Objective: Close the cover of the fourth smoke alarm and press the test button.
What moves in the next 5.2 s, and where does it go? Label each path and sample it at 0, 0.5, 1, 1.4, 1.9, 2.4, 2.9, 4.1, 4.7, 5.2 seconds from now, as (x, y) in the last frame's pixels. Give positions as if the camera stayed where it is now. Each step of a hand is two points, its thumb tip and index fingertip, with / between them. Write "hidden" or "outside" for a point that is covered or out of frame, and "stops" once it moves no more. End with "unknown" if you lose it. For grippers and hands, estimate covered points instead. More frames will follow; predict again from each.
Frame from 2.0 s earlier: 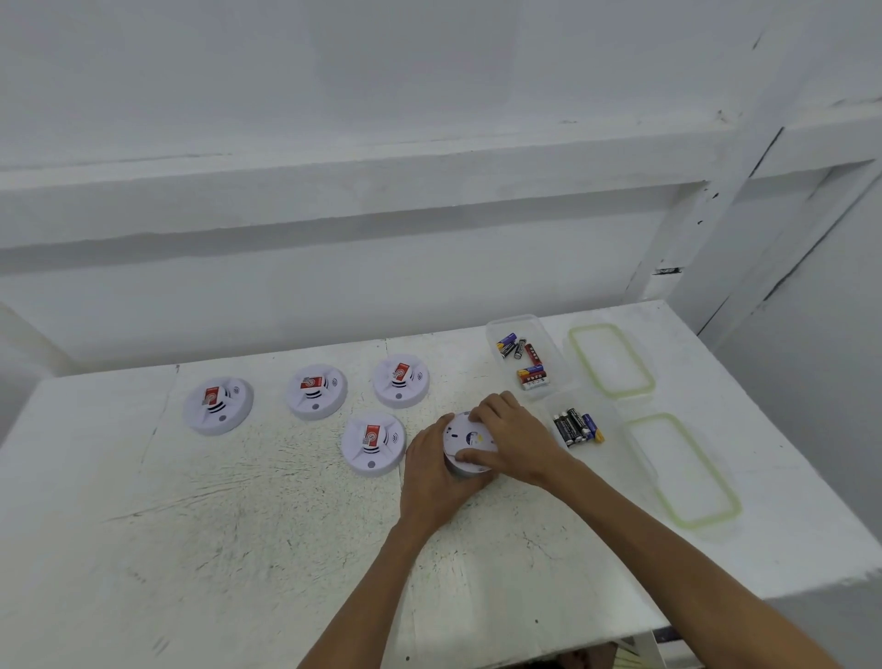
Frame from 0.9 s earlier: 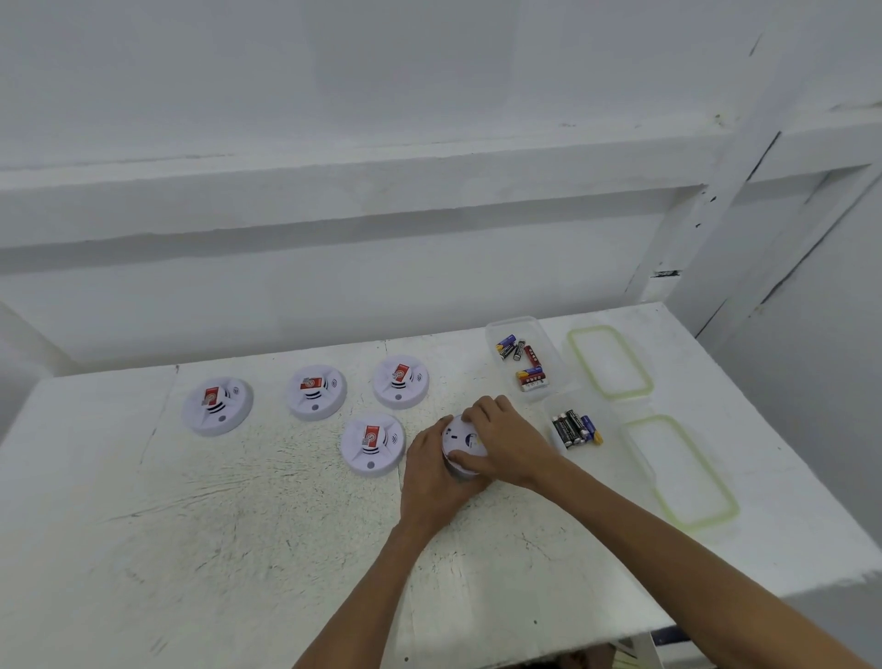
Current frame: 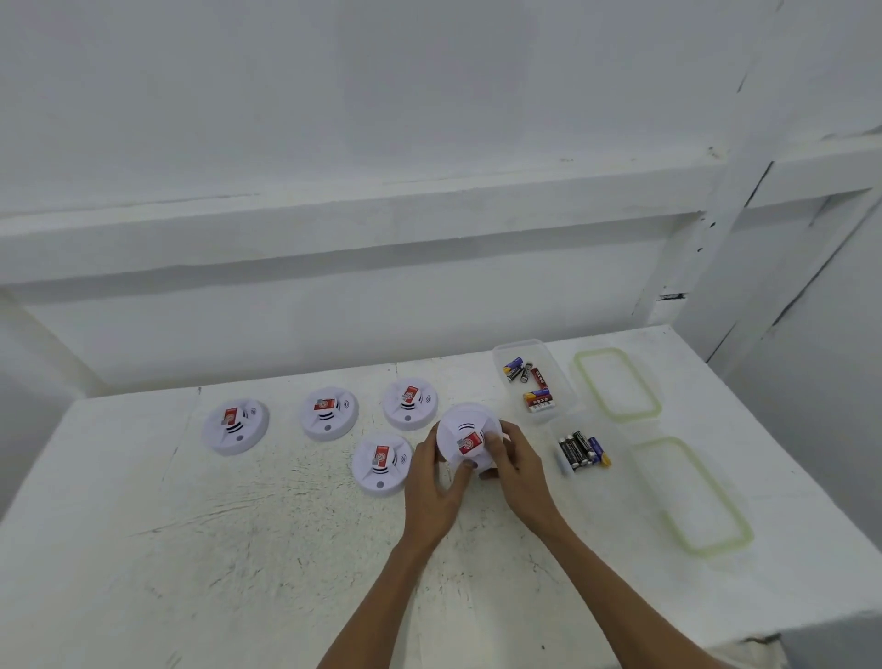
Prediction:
left hand: (473, 457)/(448, 427) (469, 457)/(442, 423) (471, 467)/(443, 425) (470, 467)/(443, 426) (471, 466)/(444, 424) (470, 465)/(445, 425) (447, 452)/(441, 425) stops
right hand: (489, 435)/(484, 424) (489, 442)/(478, 442) stops

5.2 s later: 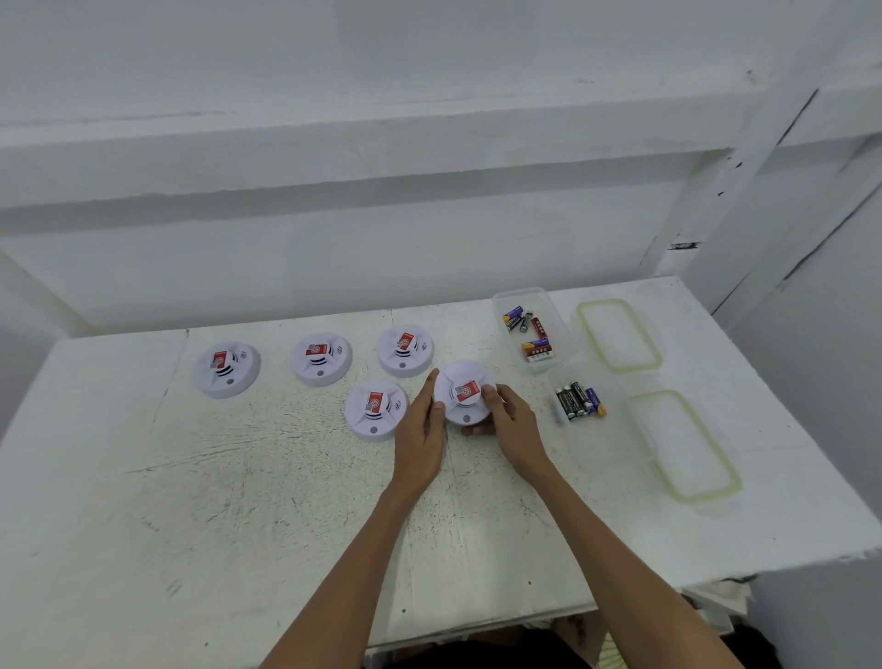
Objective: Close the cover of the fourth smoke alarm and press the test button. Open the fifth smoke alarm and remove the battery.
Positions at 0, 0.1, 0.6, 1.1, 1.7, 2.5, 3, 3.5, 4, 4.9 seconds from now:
white round smoke alarm: (466, 392) (465, 392) (464, 392) (426, 374) (265, 417) (260, 430) stops
white round smoke alarm: (376, 408) (376, 408) (376, 408) (376, 408) (376, 408) (376, 408) (376, 408) (376, 408) (385, 398) (417, 429)
white alarm back cover: hidden hidden hidden hidden hidden hidden hidden hidden (385, 397) (418, 424)
left hand: (441, 400)/(436, 372) (440, 400)/(435, 373) (440, 400)/(435, 373) (398, 385)/(394, 356) (245, 433)/(238, 414) (288, 446)/(256, 432) (328, 431)/(278, 393) (384, 434)/(363, 406) (399, 419)/(363, 374) (437, 455)/(409, 405)
right hand: (487, 386)/(474, 394) (485, 387)/(474, 394) (485, 386)/(473, 394) (450, 369)/(439, 378) (291, 412)/(295, 399) (284, 440)/(285, 409) (340, 402)/(331, 399) (385, 439)/(390, 390) (403, 398)/(409, 389) (408, 442)/(424, 403)

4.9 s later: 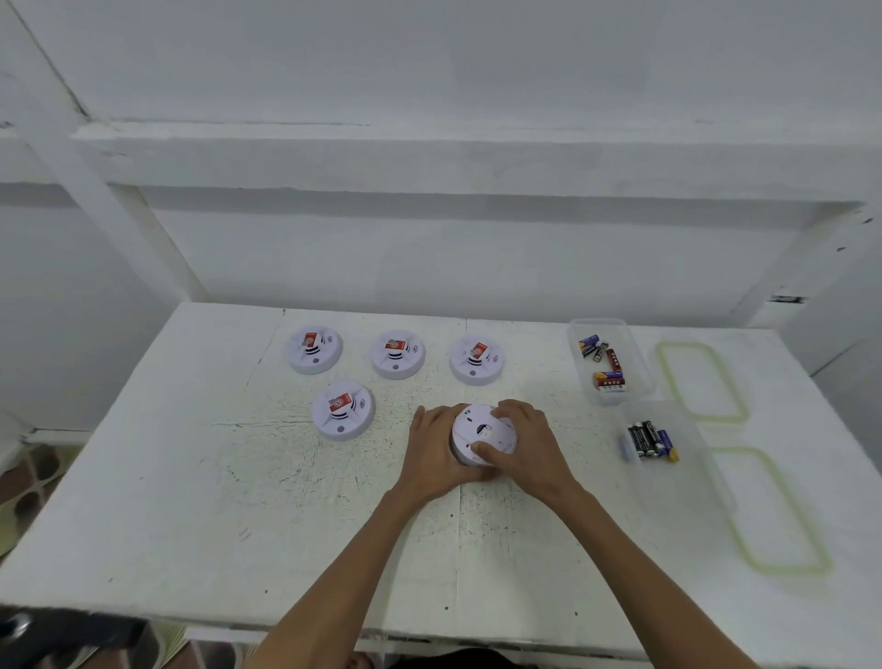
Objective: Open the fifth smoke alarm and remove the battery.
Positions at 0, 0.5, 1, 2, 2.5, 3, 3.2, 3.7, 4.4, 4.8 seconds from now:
white round smoke alarm: (482, 436) (480, 436) (489, 431) (488, 431) (486, 431) (487, 432) (483, 433) (516, 435) (549, 440) (551, 441)
white alarm back cover: (484, 432) (486, 436) (531, 408) (560, 429) stops
black AA battery: hidden hidden (484, 414) (487, 414) hidden hidden hidden (518, 416) (674, 430) (660, 432)
black and green AA battery: hidden hidden (485, 422) hidden hidden hidden hidden hidden (541, 432) (544, 432)
left hand: (497, 466)/(475, 412) (497, 470)/(476, 416) (496, 473)/(465, 397) (499, 464)/(474, 411) (497, 465)/(473, 421) (501, 464)/(473, 421) (499, 460)/(471, 424) (520, 464)/(502, 423) (554, 471)/(539, 431) (555, 476)/(540, 426)
right hand: (474, 446)/(492, 413) (477, 448)/(491, 411) (535, 409)/(547, 398) (481, 411)/(482, 399) (464, 407)/(482, 409) (464, 412)/(478, 409) (466, 409)/(470, 402) (507, 413)/(508, 411) (666, 415)/(666, 419) (660, 439)/(656, 432)

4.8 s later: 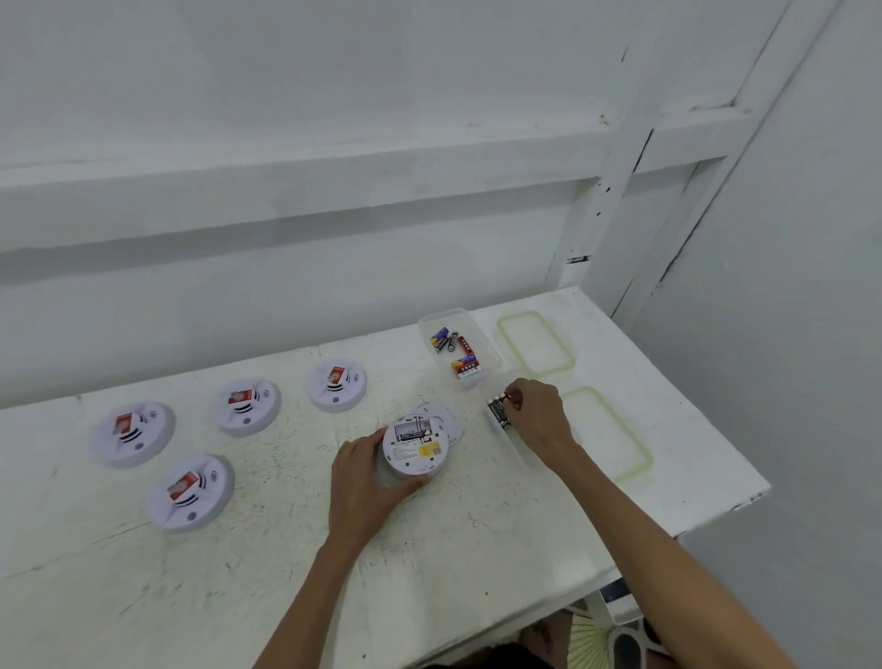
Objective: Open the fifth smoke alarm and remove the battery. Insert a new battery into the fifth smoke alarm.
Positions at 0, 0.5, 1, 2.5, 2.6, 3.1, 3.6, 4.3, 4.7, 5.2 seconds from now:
white round smoke alarm: (415, 446) (415, 445) (414, 445) (407, 444) (406, 441) (409, 443) (410, 441) (400, 437) (393, 427) (394, 426)
black and green AA battery: (413, 436) (412, 435) (410, 436) (404, 432) (412, 427) (473, 381) (517, 399) hidden hidden hidden
left hand: (433, 474)/(408, 432) (433, 474)/(403, 432) (428, 477)/(400, 432) (424, 467)/(384, 415) (414, 470)/(381, 416) (423, 468)/(383, 426) (425, 466)/(385, 425) (423, 461)/(386, 420) (415, 451)/(381, 404) (412, 454)/(382, 409)
right hand: (513, 404)/(509, 399) (489, 379)/(489, 376) (434, 423)/(433, 442) (421, 432)/(417, 426) (422, 432)/(419, 427) (479, 387)/(482, 384) (526, 403)/(530, 402) (482, 366)/(479, 366) (446, 348)/(444, 330) (436, 342)/(446, 322)

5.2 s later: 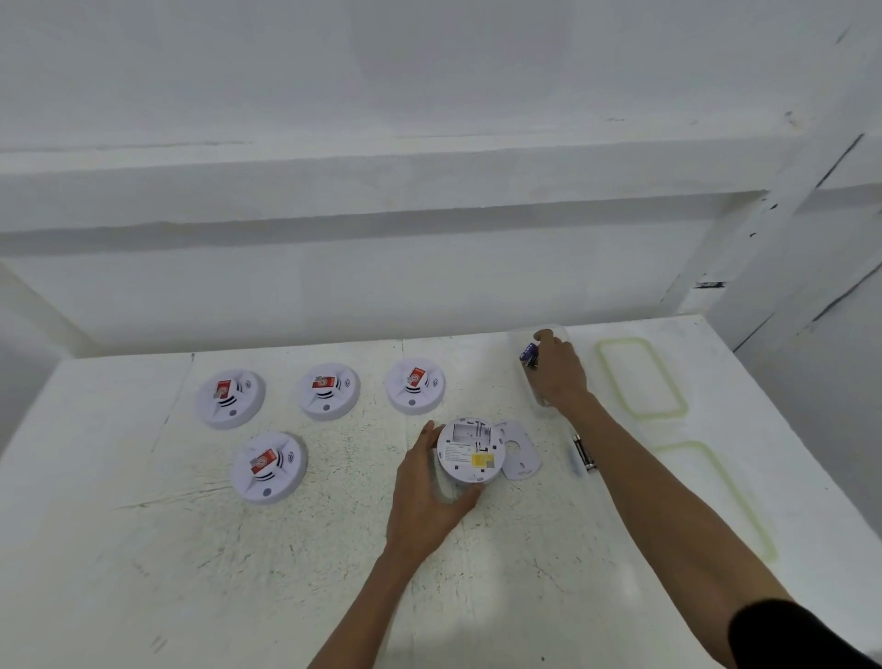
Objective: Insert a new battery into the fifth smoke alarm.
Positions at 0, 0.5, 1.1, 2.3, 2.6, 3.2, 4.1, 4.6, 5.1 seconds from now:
white round smoke alarm: (470, 451) (469, 454) (469, 466) (468, 466) (470, 467) (469, 458) (469, 456) (463, 452) (447, 453)
black AA battery: hidden (531, 356) (478, 440) (458, 457) (462, 459) (468, 447) (468, 446) (467, 442) (450, 451)
black AA battery: hidden hidden (538, 366) (538, 366) (538, 366) (533, 361) (526, 352) (476, 424) (459, 439)
left hand: (485, 484)/(460, 431) (492, 489)/(451, 431) (493, 500)/(450, 435) (481, 497)/(445, 440) (493, 499)/(448, 441) (491, 493)/(451, 432) (490, 490)/(443, 434) (484, 489)/(432, 431) (472, 476)/(426, 426)
right hand: (526, 360)/(540, 339) (524, 373)/(528, 348) (458, 454)/(475, 433) (474, 506)/(470, 456) (478, 435)/(479, 426) (548, 381)/(535, 331) (510, 360)/(526, 347) (464, 435)/(473, 408) (457, 455)/(454, 425)

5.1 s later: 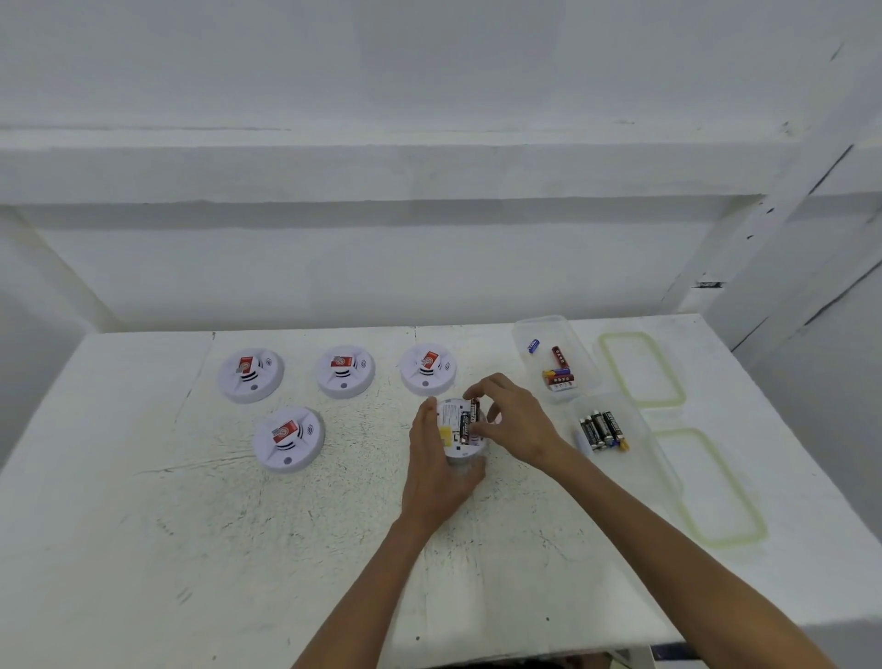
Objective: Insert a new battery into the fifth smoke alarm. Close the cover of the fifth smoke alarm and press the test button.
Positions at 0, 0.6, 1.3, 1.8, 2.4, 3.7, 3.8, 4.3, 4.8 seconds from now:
white alarm back cover: (521, 420) (521, 420) (521, 420) (521, 420) (517, 426) (460, 441) stops
left hand: (483, 451)/(440, 404) (479, 450)/(442, 406) (474, 453)/(438, 396) (469, 462)/(447, 413) (479, 471)/(429, 412) (472, 473)/(440, 422) (476, 471)/(439, 423) (479, 471)/(443, 413) (485, 471)/(439, 414)
right hand: (470, 430)/(468, 402) (469, 423)/(465, 418) (477, 429)/(482, 409) (510, 417)/(503, 398) (502, 429)/(527, 410) (457, 446)/(466, 402) (458, 446)/(465, 400) (454, 448)/(461, 398) (462, 455)/(465, 392)

